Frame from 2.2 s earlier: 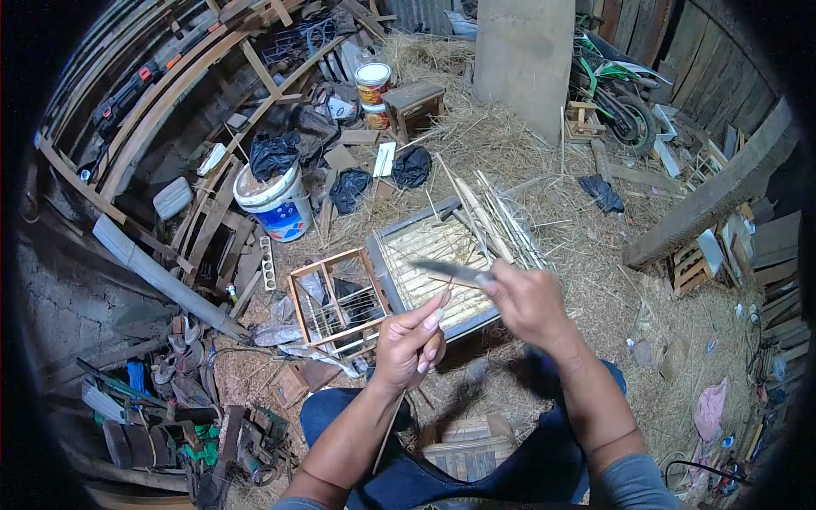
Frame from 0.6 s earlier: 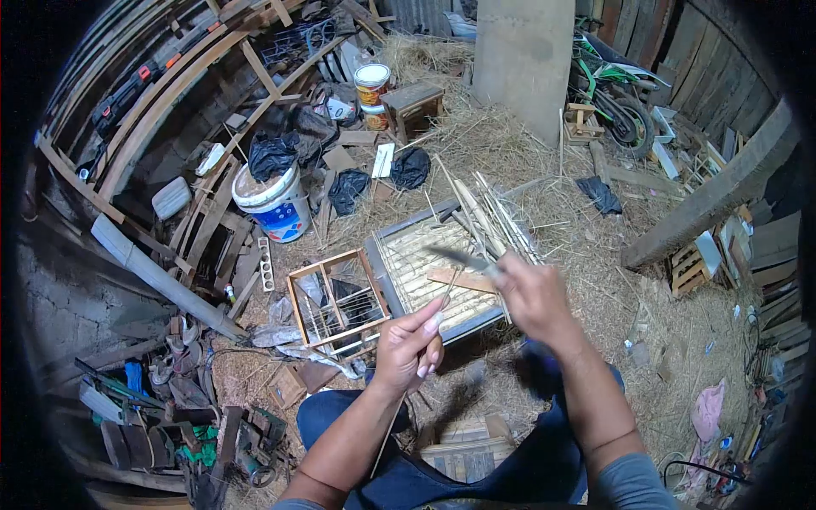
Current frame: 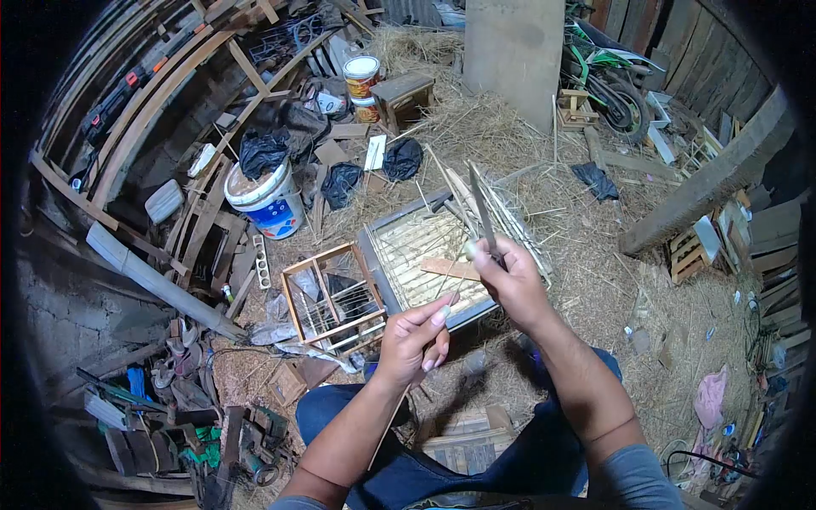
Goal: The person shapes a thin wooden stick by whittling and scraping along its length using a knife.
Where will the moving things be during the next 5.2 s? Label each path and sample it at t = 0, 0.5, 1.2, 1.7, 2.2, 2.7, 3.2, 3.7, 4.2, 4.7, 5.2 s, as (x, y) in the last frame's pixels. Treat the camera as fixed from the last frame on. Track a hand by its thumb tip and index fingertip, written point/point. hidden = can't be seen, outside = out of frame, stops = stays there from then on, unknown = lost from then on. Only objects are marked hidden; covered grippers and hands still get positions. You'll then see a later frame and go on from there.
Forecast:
metal-bladed knife: (486, 224) (425, 302) (436, 291) (427, 297) (426, 298) (427, 298) (432, 296) (428, 301) (434, 293) (428, 299) (439, 289)
left hand: (441, 314)/(454, 296) (426, 311)/(438, 288) (423, 306)/(438, 290) (422, 305)/(434, 285) (421, 306)/(434, 286) (425, 306)/(435, 286) (428, 308)/(442, 291) (429, 310)/(440, 289) (427, 306)/(440, 287) stops
right hand: (474, 253)/(471, 262) (449, 307)/(463, 304) (452, 295)/(466, 292) (449, 301)/(462, 295) (448, 305)/(448, 292) (449, 301)/(465, 299) (453, 305)/(459, 292) (448, 305)/(464, 300) (452, 299)/(449, 272) (449, 307)/(459, 296) (457, 288)/(472, 290)

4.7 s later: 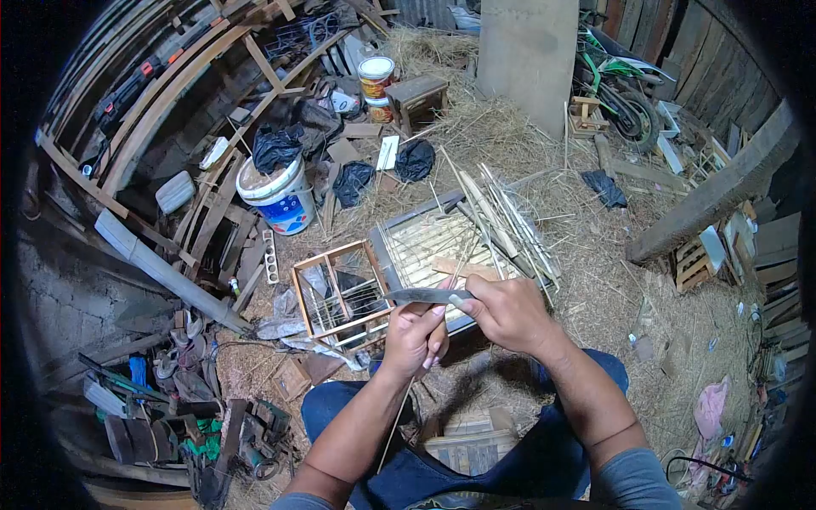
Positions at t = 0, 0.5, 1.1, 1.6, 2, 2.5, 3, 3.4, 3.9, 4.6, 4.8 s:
metal-bladed knife: (444, 296) (455, 285) (464, 265) (453, 286) (454, 286) (450, 292) (454, 284) (488, 240) (451, 289) (494, 238) (444, 295)
left hand: (440, 305)/(452, 284) (439, 303)/(452, 280) (438, 308)/(455, 285) (437, 304)/(456, 279) (437, 305)/(452, 277) (445, 311)/(460, 281) (446, 313)/(459, 285) (444, 312)/(458, 283) (434, 305)/(452, 279) (453, 315)/(466, 293) (437, 303)/(450, 285)
right hand: (464, 304)/(474, 294) (473, 285)/(487, 288) (480, 275)/(482, 270) (472, 293)/(467, 272) (472, 291)/(474, 281) (473, 291)/(477, 284) (475, 291)/(470, 270) (499, 259)/(508, 271) (469, 293)/(482, 287) (489, 251)/(491, 262) (465, 302)/(477, 301)

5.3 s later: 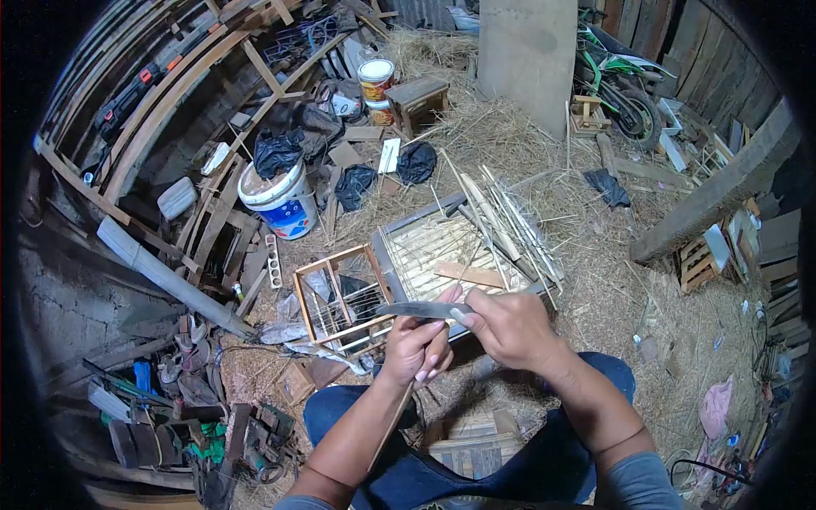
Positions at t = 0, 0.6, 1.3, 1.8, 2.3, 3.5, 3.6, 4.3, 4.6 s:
metal-bladed knife: (440, 310) (436, 309) (446, 297) (438, 305) (477, 247) (449, 295) (468, 259) (439, 301) (467, 258)
right hand: (467, 313)/(477, 309) (461, 314)/(477, 312) (469, 302)/(477, 298) (463, 309)/(475, 304) (484, 268)/(492, 272) (464, 296)/(477, 297) (488, 268)/(499, 274) (463, 296)/(474, 299) (476, 276)/(479, 278)

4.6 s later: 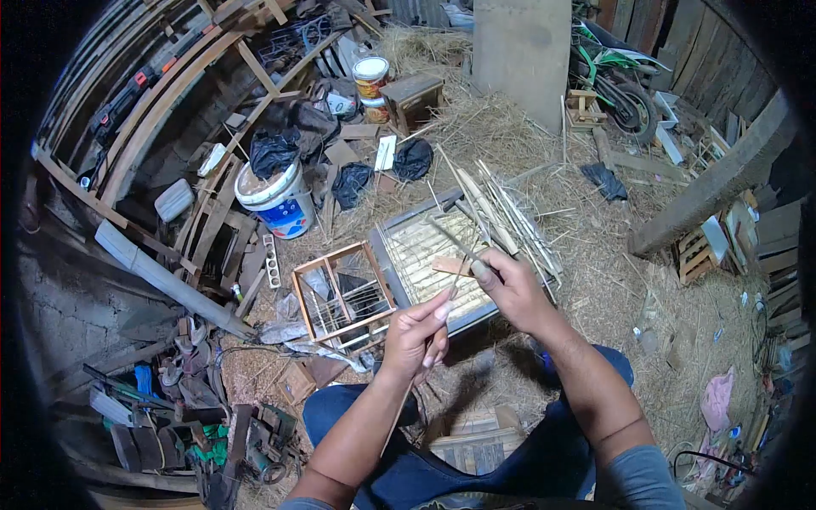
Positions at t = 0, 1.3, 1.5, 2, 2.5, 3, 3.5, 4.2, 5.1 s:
metal-bladed knife: (465, 251) (438, 296) (454, 272) (457, 258) (442, 292) (438, 293) (465, 249) (462, 249) (456, 266)
right hand: (475, 269)/(477, 271) (461, 294)/(473, 292) (473, 279)/(484, 280) (479, 264)/(488, 270) (464, 290)/(457, 274) (465, 284)/(465, 277) (483, 258)/(484, 254) (483, 255)/(489, 262) (474, 272)/(483, 278)

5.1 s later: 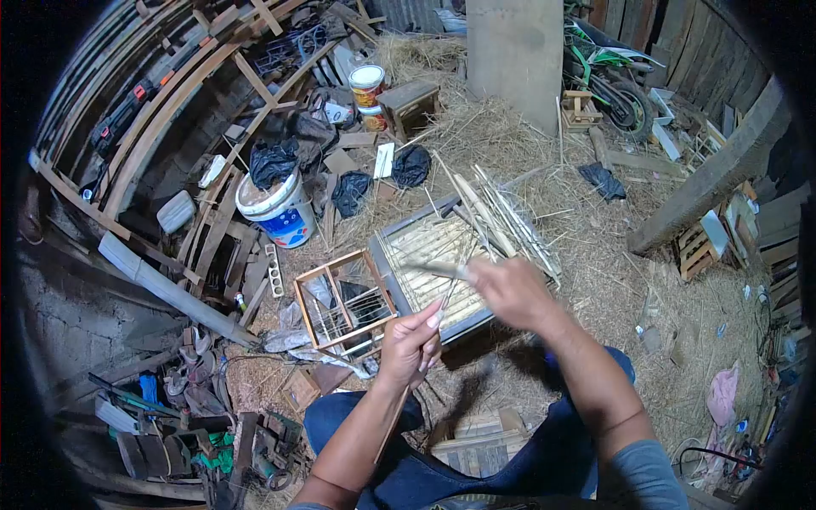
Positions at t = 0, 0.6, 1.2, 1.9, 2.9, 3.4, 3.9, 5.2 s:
metal-bladed knife: (451, 270) (485, 229) (443, 276) (429, 305) (440, 290) (424, 308) (425, 308) (423, 300)
left hand: (434, 317)/(444, 302) (439, 320)/(449, 301) (434, 313)/(442, 294) (423, 315)/(435, 296) (425, 315)/(438, 292) (421, 315)/(435, 291) (424, 315)/(440, 319) (427, 317)/(443, 295)
right hand: (468, 276)/(478, 281) (497, 233)/(502, 251) (462, 281)/(467, 291) (448, 304)/(462, 304) (456, 289)/(453, 278) (447, 298)/(463, 302) (453, 306)/(470, 308) (445, 298)/(460, 301)

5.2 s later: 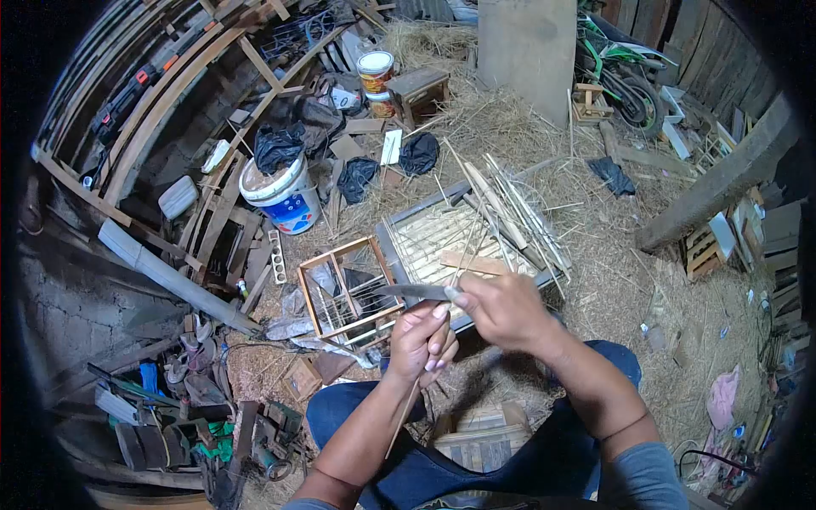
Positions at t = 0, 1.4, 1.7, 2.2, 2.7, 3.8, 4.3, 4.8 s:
metal-bladed knife: (436, 292) (456, 268) (443, 286) (444, 290) (448, 277) (478, 236) (438, 299) (444, 285)
right hand: (460, 290)/(475, 294) (474, 268)/(484, 271) (464, 286)/(479, 286) (463, 289)/(474, 285) (469, 277)/(476, 274) (497, 245)/(503, 246) (460, 300)/(474, 296) (465, 286)/(476, 283)

